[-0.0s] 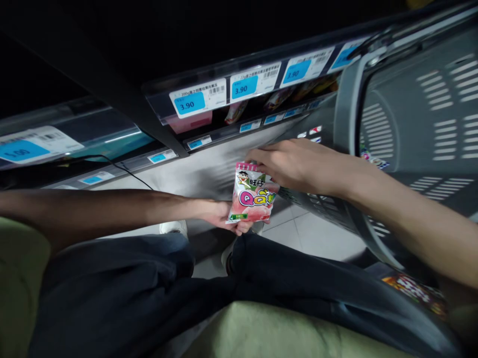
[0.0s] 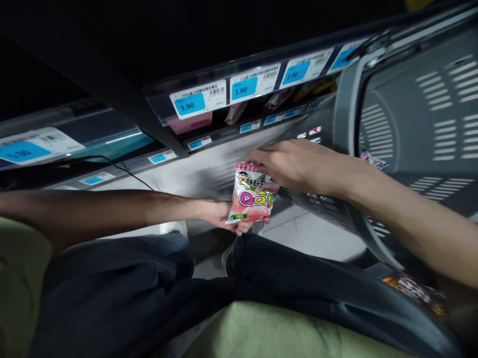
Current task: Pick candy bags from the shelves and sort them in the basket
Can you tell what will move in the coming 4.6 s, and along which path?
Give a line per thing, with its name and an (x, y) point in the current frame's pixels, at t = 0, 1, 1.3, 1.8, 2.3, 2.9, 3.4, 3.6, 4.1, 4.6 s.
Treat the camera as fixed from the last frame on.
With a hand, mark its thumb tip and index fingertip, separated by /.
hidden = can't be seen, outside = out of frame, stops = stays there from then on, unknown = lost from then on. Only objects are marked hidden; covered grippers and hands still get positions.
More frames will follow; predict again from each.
pink peach QQ candy bag: (252, 194) (251, 193) (247, 186) (243, 179) hidden hidden hidden hidden hidden hidden
left hand: (253, 216)/(266, 225) (254, 214)/(265, 221) (250, 200)/(260, 207) (255, 184)/(241, 192) unknown
right hand: (261, 173)/(252, 164) (262, 175)/(252, 165) (255, 195)/(242, 166) (255, 191)/(249, 175) unknown

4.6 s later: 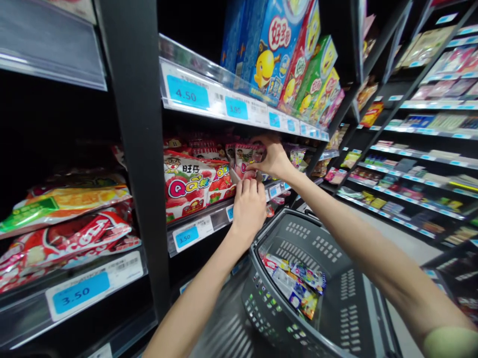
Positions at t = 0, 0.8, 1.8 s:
left hand: (260, 198)/(259, 187) (265, 200)/(266, 184) (299, 302)/(276, 310)
right hand: (247, 163)/(251, 141) (249, 167)/(243, 157) (301, 288)/(289, 277)

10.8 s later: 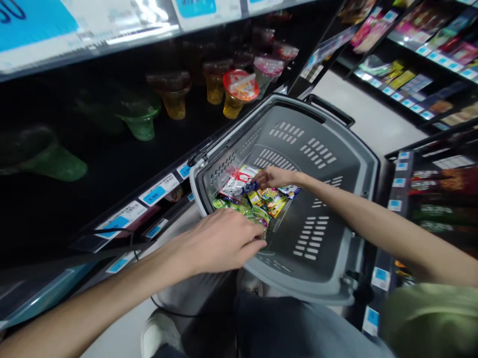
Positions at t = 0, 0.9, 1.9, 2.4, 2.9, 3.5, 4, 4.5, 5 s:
blueberry QQ candy bag: (255, 184) (258, 163) (251, 164) (252, 162) (250, 159) (245, 155) (218, 133) (233, 166) hidden
blueberry QQ candy bag: hidden hidden hidden hidden (281, 167) (276, 167) (259, 151) (291, 131) (250, 155)
left hand: (264, 242)/(251, 246) (250, 184)/(240, 134) (251, 190)/(235, 130) (253, 190)/(236, 130) (249, 187)/(229, 127) (244, 183)/(231, 124) (214, 164)/(205, 125) (228, 179)/(234, 173) (236, 177)/(231, 144)
right hand: (257, 192)/(251, 190) (267, 137)/(271, 145) unknown

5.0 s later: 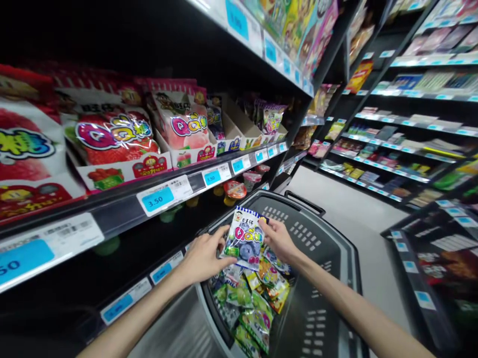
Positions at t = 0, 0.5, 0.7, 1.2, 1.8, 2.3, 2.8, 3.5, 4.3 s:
blueberry QQ candy bag: (246, 238) (248, 234) (246, 231) (263, 246) (265, 250) (271, 249) (247, 225) (246, 225) (243, 230)
left hand: (236, 256)/(232, 228) (235, 254)/(232, 228) (233, 249)/(232, 229) (246, 282)/(253, 280) (251, 290)/(254, 288) (243, 277)/(253, 277) (224, 233)/(227, 226) (223, 233)/(224, 229) (229, 241)/(232, 242)

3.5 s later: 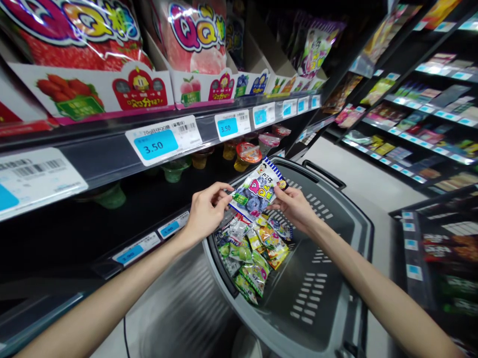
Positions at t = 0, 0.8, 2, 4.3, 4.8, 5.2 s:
blueberry QQ candy bag: (258, 190) (253, 196) outside hidden hidden hidden
left hand: (231, 197)/(233, 193) (238, 205)/(241, 207) (248, 222)/(250, 223) (251, 221)/(253, 222) (252, 222)/(252, 223) (259, 223)/(258, 224)
right hand: (274, 188)/(270, 193) (262, 193)/(261, 192) (240, 12)/(260, 12) unknown

